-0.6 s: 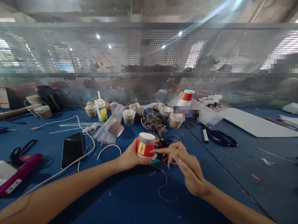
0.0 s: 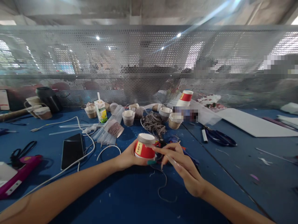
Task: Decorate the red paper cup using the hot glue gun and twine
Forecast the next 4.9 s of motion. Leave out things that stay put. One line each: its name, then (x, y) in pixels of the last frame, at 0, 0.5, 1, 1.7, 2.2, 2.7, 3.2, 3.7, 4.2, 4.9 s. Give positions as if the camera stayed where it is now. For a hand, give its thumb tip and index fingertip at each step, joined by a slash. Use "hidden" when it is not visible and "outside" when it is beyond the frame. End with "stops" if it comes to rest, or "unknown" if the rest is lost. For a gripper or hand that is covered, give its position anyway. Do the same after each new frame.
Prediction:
red paper cup with twine band: (145, 147) (142, 144) (145, 148) (145, 147) (141, 146) (143, 149) (140, 145) (140, 143) (141, 144) (142, 145)
blue hot glue gun: (174, 141) (174, 141) (174, 141) (174, 141) (174, 141) (176, 146) (176, 149) (178, 136) (176, 151) (173, 156)
left hand: (151, 164)/(149, 143) (145, 157)/(149, 143) (143, 160)/(152, 146) (148, 166)/(151, 146) (145, 160)/(149, 145) (143, 161)/(150, 145) (142, 154)/(146, 142) (141, 152)/(144, 141) (148, 158)/(147, 141) (149, 157)/(146, 140)
right hand: (173, 160)/(157, 156) (180, 151)/(174, 162) (178, 146)/(174, 159) (167, 163)/(159, 166) (169, 156)/(163, 165) (181, 144)/(175, 153) (179, 155)/(183, 152) (175, 140)/(176, 139) (166, 154)/(171, 158) (167, 156)/(170, 162)

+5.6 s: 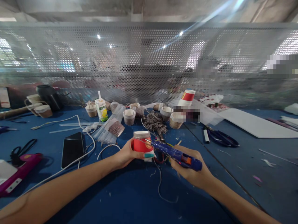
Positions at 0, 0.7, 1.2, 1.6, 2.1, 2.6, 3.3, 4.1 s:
blue hot glue gun: (177, 155) (179, 155) (180, 155) (181, 155) (182, 154) (183, 154) (180, 148) (177, 157)
left hand: (148, 157)/(147, 139) (145, 155)/(146, 140) (143, 153)/(146, 140) (141, 152)/(146, 139) (141, 152)/(148, 140) (139, 149)/(147, 141) (136, 145)/(143, 133) (140, 149)/(148, 142)
right hand: (171, 156)/(177, 164) (174, 156)/(179, 164) (175, 156)/(181, 164) (174, 156)/(181, 164) (175, 156)/(183, 164) (175, 156)/(181, 162) (176, 153)/(183, 160) (189, 152)/(171, 155)

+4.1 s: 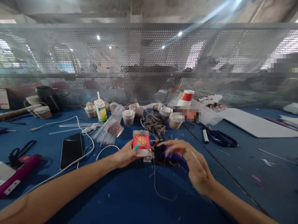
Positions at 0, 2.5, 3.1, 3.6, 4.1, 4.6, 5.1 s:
left hand: (139, 150)/(147, 143) (140, 143)/(149, 143) (150, 161)/(144, 139) (151, 159)/(141, 138) (150, 158)/(141, 139) (149, 164)/(146, 140) (146, 163)/(145, 139)
right hand: (187, 153)/(170, 155) (221, 125)/(202, 122) (165, 152)/(157, 161) (165, 142)/(157, 150) (163, 155)/(155, 164) (171, 147)/(162, 158) (173, 146)/(166, 159)

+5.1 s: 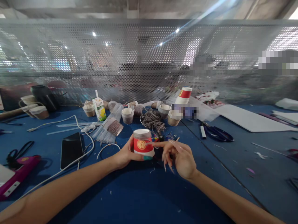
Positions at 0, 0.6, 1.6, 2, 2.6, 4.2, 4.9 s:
left hand: (146, 160)/(144, 136) (143, 154)/(145, 135) (138, 154)/(148, 140) (148, 156)/(142, 136) (147, 152)/(141, 134) (144, 151)/(144, 140) (134, 150)/(143, 141)
right hand: (173, 142)/(166, 155) (177, 134)/(171, 143) (176, 132)/(172, 140) (166, 158)/(163, 168) (180, 142)/(171, 154) (158, 158)/(151, 164) (167, 146)/(164, 145)

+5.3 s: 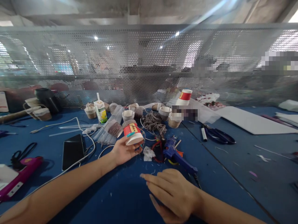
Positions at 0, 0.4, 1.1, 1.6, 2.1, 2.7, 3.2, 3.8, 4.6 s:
red paper cup with twine band: (132, 133) (138, 140) stops
blue hot glue gun: (178, 158) (173, 155) (178, 119) (177, 134) (174, 149) (172, 150) (173, 149) (176, 147) (168, 149)
left hand: (131, 137)/(138, 135) (137, 148)/(143, 135) (138, 146)/(142, 139) (146, 150)/(145, 139) (150, 152)/(145, 138) (149, 153)/(145, 139) (149, 153)/(145, 139) (146, 152)/(145, 139) (145, 150)/(144, 139)
right hand: (151, 189)/(150, 188) (176, 164)/(180, 160) (172, 128)/(177, 126) (173, 143)/(172, 149) (161, 151)/(166, 157) (162, 154)/(169, 157) (165, 153)/(173, 160) (167, 152)/(177, 161) (160, 151)/(173, 141)

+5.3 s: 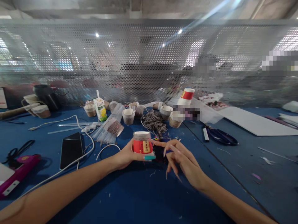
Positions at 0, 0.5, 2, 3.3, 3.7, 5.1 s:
blue hot glue gun: (165, 147) (165, 147) (165, 147) (181, 142) (177, 151) (179, 150)
left hand: (150, 159)/(150, 141) (150, 160)/(149, 142) (143, 151)/(149, 142) (144, 147)/(144, 138) (146, 149)/(144, 140) (145, 149)/(145, 140)
right hand: (171, 145)/(166, 151) (176, 145)/(171, 153) (181, 146)/(175, 158) (168, 151)/(167, 152) (164, 155)/(167, 156) (171, 156)/(178, 162)

